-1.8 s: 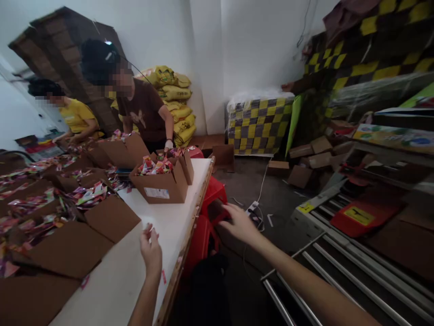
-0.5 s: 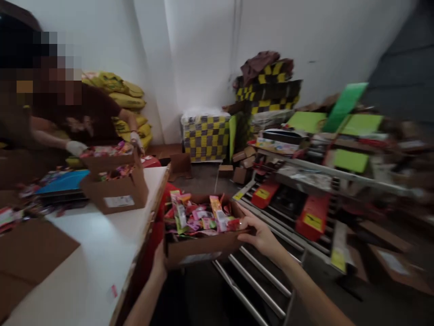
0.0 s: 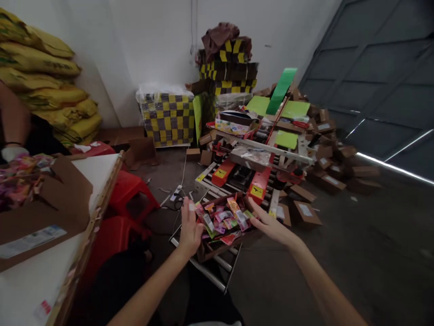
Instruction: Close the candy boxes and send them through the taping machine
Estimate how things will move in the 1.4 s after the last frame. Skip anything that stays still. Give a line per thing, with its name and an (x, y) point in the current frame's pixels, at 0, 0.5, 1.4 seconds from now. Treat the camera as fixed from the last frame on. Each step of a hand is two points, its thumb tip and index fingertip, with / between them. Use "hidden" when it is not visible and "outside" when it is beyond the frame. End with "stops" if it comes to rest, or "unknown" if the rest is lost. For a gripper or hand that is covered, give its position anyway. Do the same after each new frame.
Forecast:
left hand: (203, 226)/(197, 205) (224, 233)/(227, 217) (222, 214)/(226, 204)
right hand: (247, 219)/(244, 201) (228, 206)/(229, 206) (225, 220)/(221, 210)

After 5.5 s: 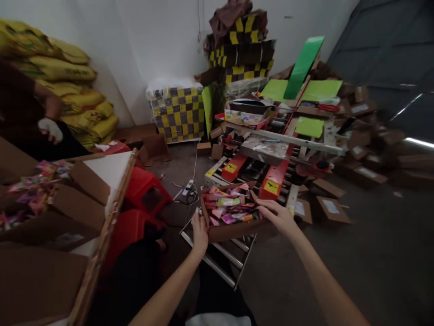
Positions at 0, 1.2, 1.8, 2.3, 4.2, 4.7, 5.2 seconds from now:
cardboard candy box: (231, 214) (233, 218) (239, 219) (240, 218) hidden hidden hidden
cardboard candy box: (54, 219) (54, 219) (54, 219) (54, 219) outside (63, 276) (236, 222)
left hand: (201, 216)/(198, 202) (212, 194)/(216, 180) (241, 204)/(242, 193) (241, 203)/(242, 193) outside unknown
right hand: (257, 206)/(253, 202) (236, 210)/(240, 198) (250, 216)/(255, 197) (238, 219)/(246, 204) (19, 315)/(7, 318) (168, 243)/(167, 227) (262, 198)/(261, 193)

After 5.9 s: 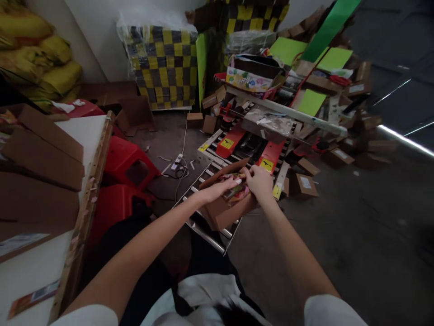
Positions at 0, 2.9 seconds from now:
left hand: (238, 194)/(244, 186) outside
right hand: (247, 171)/(247, 176) (159, 220)/(162, 211)

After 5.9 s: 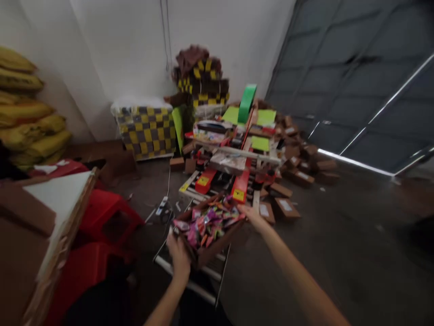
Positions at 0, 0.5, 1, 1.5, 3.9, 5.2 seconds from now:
left hand: (180, 240)/(173, 224) (220, 234)/(221, 221) (207, 222)/(213, 218) (200, 203)/(205, 206) (216, 209)/(218, 205) unknown
right hand: (235, 207)/(233, 213) (225, 208)/(229, 206) (210, 208)/(219, 213) (215, 208)/(218, 207) (204, 264)/(210, 218) unknown

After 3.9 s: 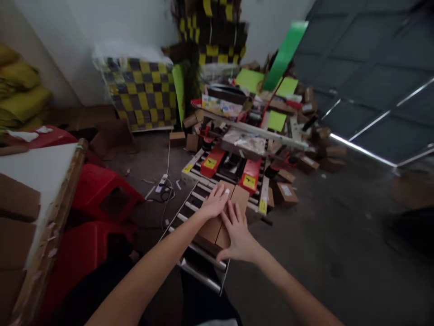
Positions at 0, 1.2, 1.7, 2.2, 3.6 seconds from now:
cardboard candy box: (15, 244) hidden outside (211, 222) (209, 229)

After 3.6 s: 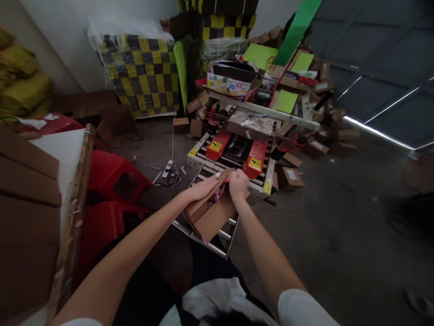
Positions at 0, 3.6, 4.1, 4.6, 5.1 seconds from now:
cardboard candy box: (27, 272) (219, 188) (220, 205) (220, 200) (219, 204)
left hand: (219, 182)/(222, 178) (221, 200)/(226, 186) (220, 195)/(222, 183) (224, 208)/(222, 193) (220, 161)/(225, 159)
right hand: (232, 173)/(226, 178) (231, 184)/(224, 171) (224, 176)/(225, 180) (243, 173)/(242, 166) (227, 177)/(230, 167)

